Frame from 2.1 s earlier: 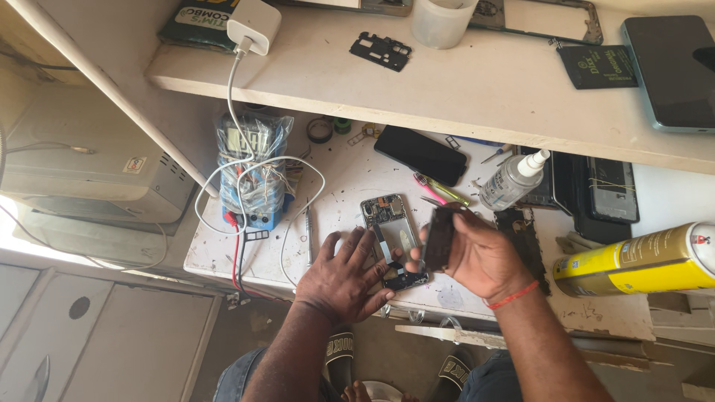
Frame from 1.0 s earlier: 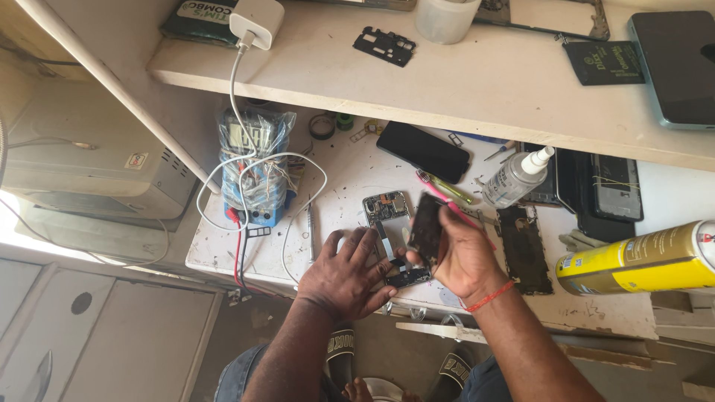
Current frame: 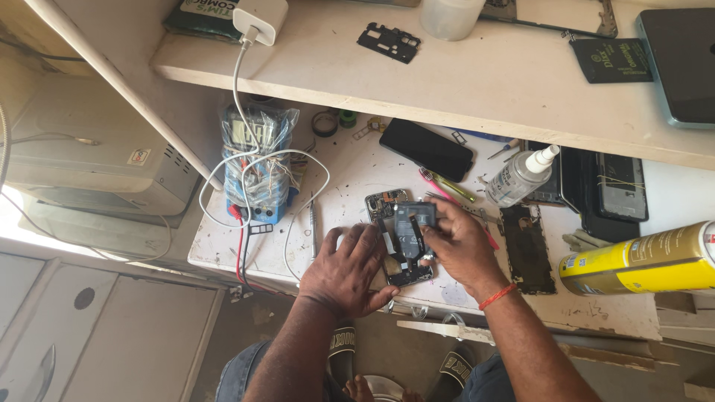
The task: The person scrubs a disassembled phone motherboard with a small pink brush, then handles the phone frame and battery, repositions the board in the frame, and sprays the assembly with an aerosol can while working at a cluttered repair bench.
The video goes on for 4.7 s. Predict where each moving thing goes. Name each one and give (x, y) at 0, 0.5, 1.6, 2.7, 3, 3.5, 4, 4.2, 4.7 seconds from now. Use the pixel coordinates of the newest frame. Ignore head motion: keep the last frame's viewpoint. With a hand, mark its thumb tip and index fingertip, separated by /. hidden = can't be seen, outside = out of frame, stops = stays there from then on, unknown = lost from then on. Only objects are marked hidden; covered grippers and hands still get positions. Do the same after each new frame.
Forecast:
black phone battery: (414, 229) (403, 234) (401, 238) (402, 241) stops
right hand: (423, 229)/(425, 200) (420, 232)/(420, 212) (425, 244)/(413, 213) (410, 258)/(415, 220) (417, 243)/(402, 212) (418, 243)/(400, 221) (414, 234)/(404, 221) (413, 225)/(406, 219) (424, 234)/(413, 218)

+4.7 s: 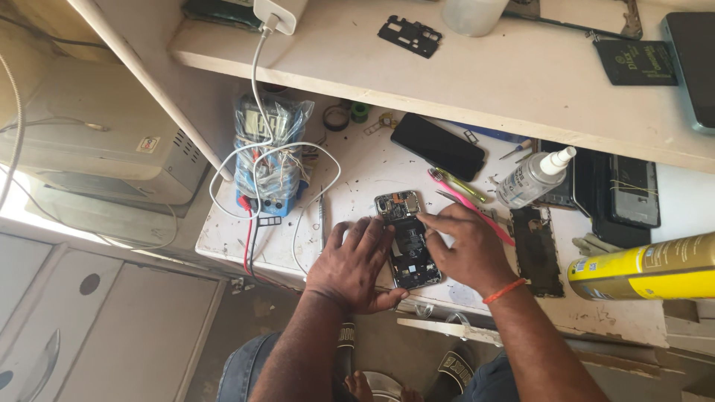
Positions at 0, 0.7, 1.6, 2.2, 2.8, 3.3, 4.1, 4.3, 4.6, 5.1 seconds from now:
right hand: (430, 232)/(420, 216) (424, 231)/(430, 205) (420, 241)/(417, 215) (420, 232)/(415, 222) (428, 223)/(418, 215) (421, 230)/(416, 221) (417, 228)/(412, 222) (426, 224)/(415, 216) (410, 239)/(392, 223) (409, 242)/(389, 221)

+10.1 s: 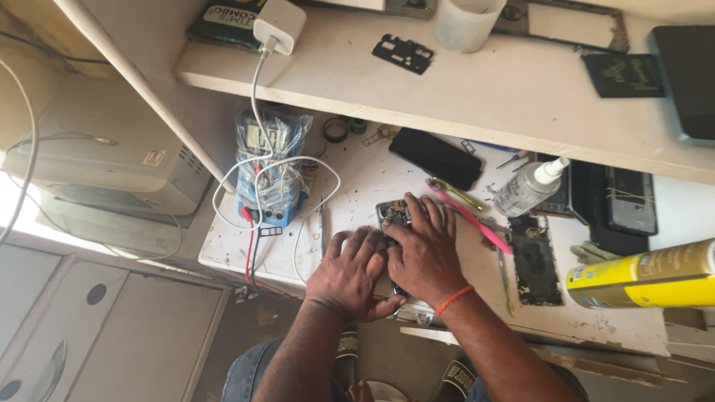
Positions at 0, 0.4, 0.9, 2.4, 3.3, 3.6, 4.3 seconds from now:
phone back cover: (535, 260) (535, 260) (535, 260) (535, 260) (525, 258) (523, 256) (449, 267)
left hand: (401, 302)/(379, 248) (397, 300)/(376, 248) (398, 292)/(380, 244) (389, 286)/(374, 242) (379, 241)/(374, 224) stops
right hand: (396, 249)/(388, 226) (437, 246)/(433, 219) (420, 270)/(430, 240) (411, 270)/(424, 241) (516, 298)/(545, 282) (504, 289)/(543, 280) (468, 308)/(463, 285)

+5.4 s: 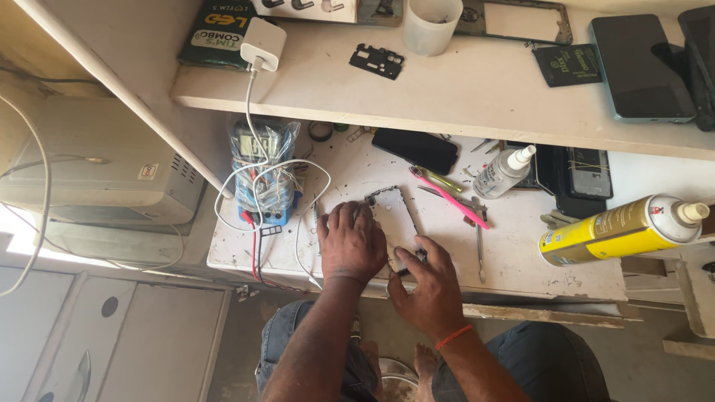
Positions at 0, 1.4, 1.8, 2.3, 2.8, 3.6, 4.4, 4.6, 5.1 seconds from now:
open phone frame with motherboard: (390, 232) (393, 237) (391, 238) (402, 234) (403, 234) (397, 257) (401, 232) stops
phone back cover: (395, 228) (399, 231) (402, 233) (439, 230) (443, 234) (457, 243) stops
yellow glue tube with blue cap: hidden hidden hidden hidden hidden hidden (404, 188) (450, 238) (424, 238)
white charging cable: (281, 163) (281, 163) (281, 163) (281, 163) (281, 163) (281, 163) (299, 215) (319, 250) (276, 235)
left hand: (376, 228)/(364, 205) (373, 231)/(359, 201) (372, 231)/(357, 196) (376, 232)/(360, 201) (377, 229)/(360, 200) (389, 236)/(365, 201) (382, 233)/(364, 208) (377, 227)/(364, 202) (318, 218)/(305, 205)
right hand: (394, 277)/(398, 249) (398, 271)/(413, 237) (417, 256)/(428, 231) (455, 264)/(451, 251) (448, 270)/(443, 255) (375, 192)/(372, 179) (416, 192)/(418, 186) (460, 234)/(460, 231) (434, 240)/(436, 235)

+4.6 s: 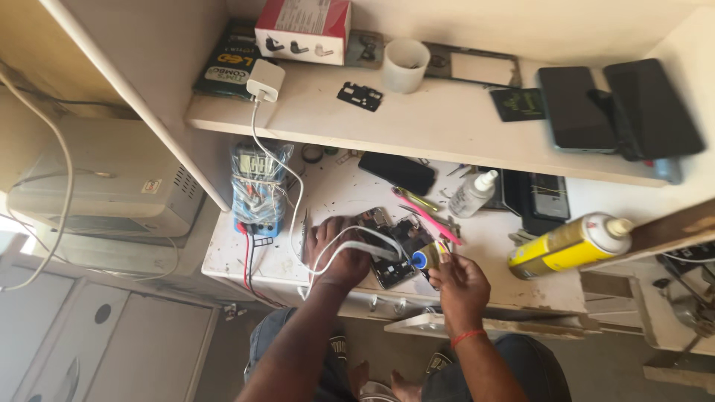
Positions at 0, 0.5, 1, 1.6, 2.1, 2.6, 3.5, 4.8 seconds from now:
yellow glue tube with blue cap: (431, 256) (407, 255) (401, 254) (393, 287) (384, 272) (385, 275) (403, 262) (402, 271)
white charging cable: (307, 262) (268, 247) (252, 244) stops
left hand: (363, 244)/(352, 220) (308, 233)/(296, 221) (345, 244)/(357, 243) (393, 256)/(388, 280) (391, 245)/(388, 257) (389, 249)/(390, 261) (388, 259)/(388, 251) (387, 252)/(387, 259)
right hand: (440, 252)/(441, 250) (416, 257)/(418, 253) (409, 255)/(407, 250) (405, 273)/(407, 267) (392, 256)/(390, 244) (394, 260)/(391, 257) (408, 252)/(405, 252) (396, 270)/(398, 254)

